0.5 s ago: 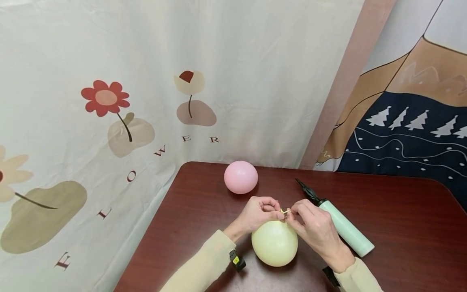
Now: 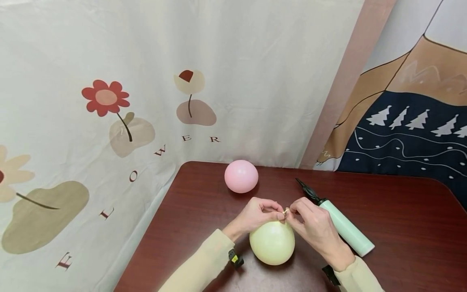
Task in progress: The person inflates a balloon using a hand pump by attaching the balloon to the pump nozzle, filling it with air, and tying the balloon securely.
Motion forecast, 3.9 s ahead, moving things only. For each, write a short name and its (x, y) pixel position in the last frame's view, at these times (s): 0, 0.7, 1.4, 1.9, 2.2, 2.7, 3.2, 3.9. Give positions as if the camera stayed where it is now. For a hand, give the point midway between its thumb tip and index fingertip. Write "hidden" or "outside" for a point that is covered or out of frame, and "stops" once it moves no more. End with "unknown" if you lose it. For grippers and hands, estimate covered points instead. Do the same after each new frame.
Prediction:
yellow balloon: (273, 242) (276, 238) (281, 239) (284, 240) (285, 236) (284, 231) (284, 221) (279, 199)
left hand: (278, 218) (277, 218) (280, 218) (279, 212) (276, 208) (276, 203) (268, 195) (250, 192)
right hand: (285, 213) (283, 212) (285, 212) (286, 210) (286, 209) (283, 208) (279, 209) (279, 188)

